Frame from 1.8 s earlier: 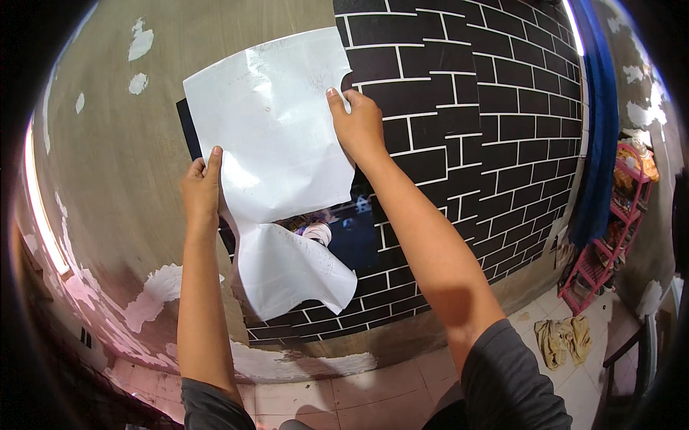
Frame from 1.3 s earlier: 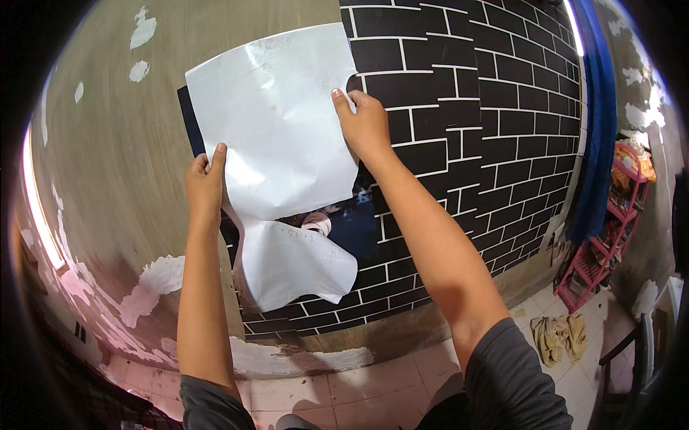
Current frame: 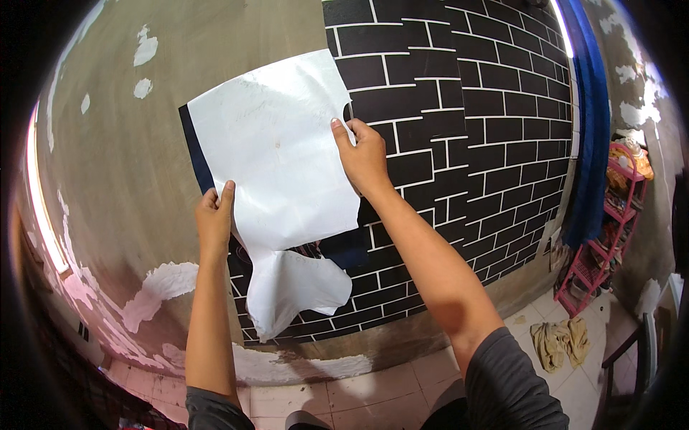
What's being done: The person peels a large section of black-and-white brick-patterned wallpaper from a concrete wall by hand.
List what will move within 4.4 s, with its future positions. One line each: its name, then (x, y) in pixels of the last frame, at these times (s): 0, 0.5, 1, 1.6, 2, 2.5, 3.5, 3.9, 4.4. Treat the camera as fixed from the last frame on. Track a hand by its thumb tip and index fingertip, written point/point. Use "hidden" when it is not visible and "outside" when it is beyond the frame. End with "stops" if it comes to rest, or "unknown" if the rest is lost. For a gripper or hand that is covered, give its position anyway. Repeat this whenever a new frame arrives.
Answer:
left hand: (231, 180)/(223, 207) (230, 189)/(233, 203) (219, 191)/(213, 195) (181, 127)/(173, 123) (255, 75)/(246, 56) (284, 78)/(275, 67) (280, 73)/(276, 70) (275, 71)/(276, 69) (204, 81)/(191, 91)
right hand: (333, 122)/(343, 139) (336, 126)/(347, 143) (333, 135)/(344, 154) (333, 140)/(358, 128) (334, 146)/(359, 137) (333, 147)/(353, 138) (329, 124)/(339, 139) (331, 117)/(341, 137) (332, 106)/(339, 127)

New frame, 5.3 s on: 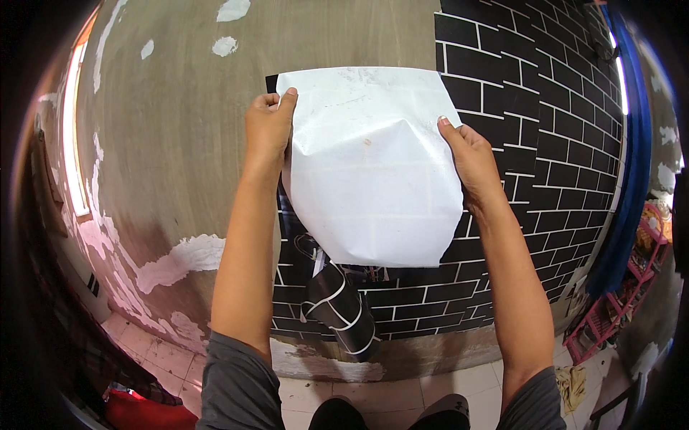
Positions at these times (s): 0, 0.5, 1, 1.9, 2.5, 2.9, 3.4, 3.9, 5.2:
black brick-patterned wallpaper sheet with white backing: (368, 183) (374, 176) (373, 180) (381, 181) (381, 186) (375, 186) (364, 186) (365, 199) (365, 225)
left hand: (294, 90)/(284, 101) (295, 95)/(282, 107) (293, 90)/(246, 96) (411, 74)/(408, 72) (412, 85)/(411, 80) (409, 83)/(401, 64) (297, 156)/(295, 160) (298, 175)/(299, 176) (305, 228)/(303, 224)
right hand: (441, 118)/(436, 141) (443, 124)/(439, 147) (440, 130)/(440, 151) (433, 134)/(435, 158) (430, 147)/(433, 171) (428, 153)/(428, 173) (431, 157)/(432, 178) (430, 174)/(432, 196) (432, 224)/(433, 240)

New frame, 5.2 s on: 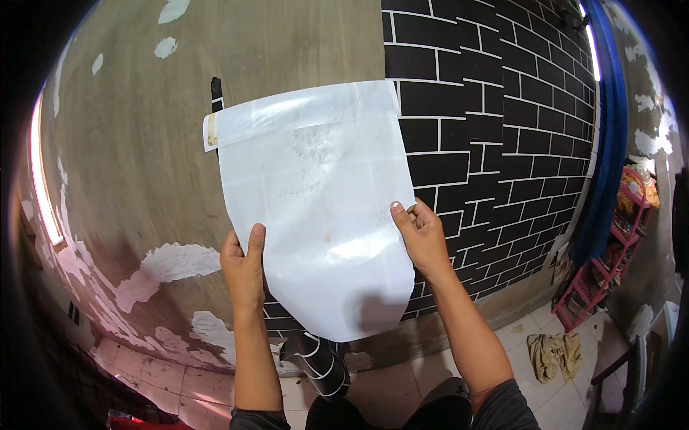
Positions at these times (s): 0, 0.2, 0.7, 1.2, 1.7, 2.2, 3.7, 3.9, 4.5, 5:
black brick-patterned wallpaper sheet with white backing: (321, 213) (320, 218) (321, 226) (318, 232) (315, 219) (311, 203) (324, 240) (331, 247) (329, 263) (333, 269)
left hand: (258, 224)/(258, 221) (259, 234)/(257, 230) (268, 253)/(267, 249) (270, 269)/(267, 262) (260, 271)/(260, 257) (160, 170)/(208, 166) (236, 266)/(248, 282) (246, 280)/(257, 297) (255, 305)/(264, 320) (255, 317)/(265, 330)
right hand: (393, 204)/(397, 221) (392, 214)/(395, 230) (395, 230)/(399, 246) (393, 247)/(394, 256) (441, 191)/(417, 192) (427, 97)/(392, 115) (413, 200)/(404, 212) (416, 210)/(407, 219) (418, 241)/(413, 254) (424, 256)/(416, 268)

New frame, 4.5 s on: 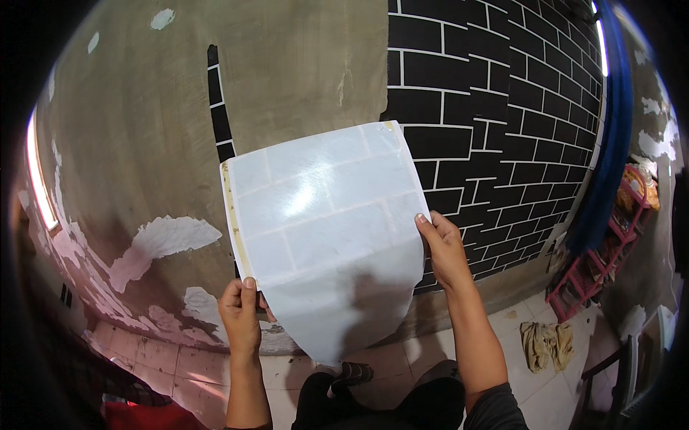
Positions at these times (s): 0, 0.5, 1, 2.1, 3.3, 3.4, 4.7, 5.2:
black brick-patterned wallpaper sheet with white backing: (325, 234) (329, 242) (329, 245) (327, 291) (347, 334) (343, 336) (347, 391) (341, 394)
left hand: (247, 278)/(256, 294) (247, 291)/(257, 305) (246, 301)/(255, 317) (249, 345)/(257, 360) outside outside outside outside
right hand: (418, 216)/(413, 228) (423, 232)/(415, 244) (422, 247)/(413, 256) (413, 317)/(406, 324) (417, 405)/(414, 403) (417, 406)/(414, 403) outside outside

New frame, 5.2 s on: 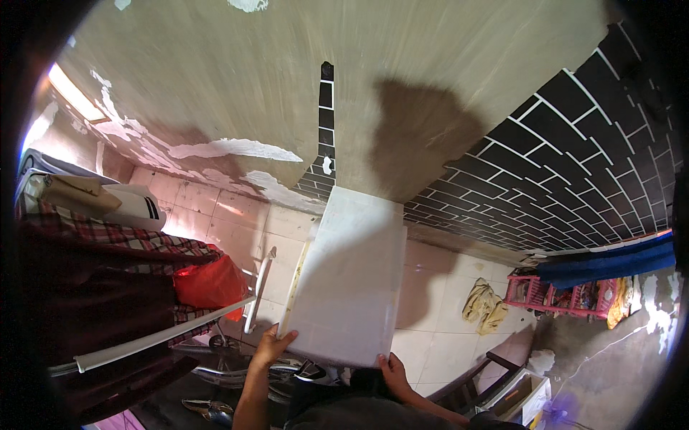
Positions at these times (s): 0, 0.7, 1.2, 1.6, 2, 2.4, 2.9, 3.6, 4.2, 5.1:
black brick-patterned wallpaper sheet with white backing: (348, 279) (345, 297) (345, 302) (343, 306) (343, 311) (321, 332) (282, 368) (220, 422) outside hidden
left hand: (295, 332)/(292, 326) (294, 345)/(289, 336) (291, 347)/(287, 339) (291, 351)/(284, 341) (290, 355)/(284, 346) (277, 377)/(273, 367) (237, 382)/(239, 369) outside outside unknown
right hand: (380, 356)/(377, 357) (382, 368)/(378, 369) (381, 369)/(378, 367) (381, 372)/(377, 373) (380, 378)/(375, 379) (375, 381)/(376, 383) (347, 327)/(348, 317) (178, 388)/(152, 365) unknown

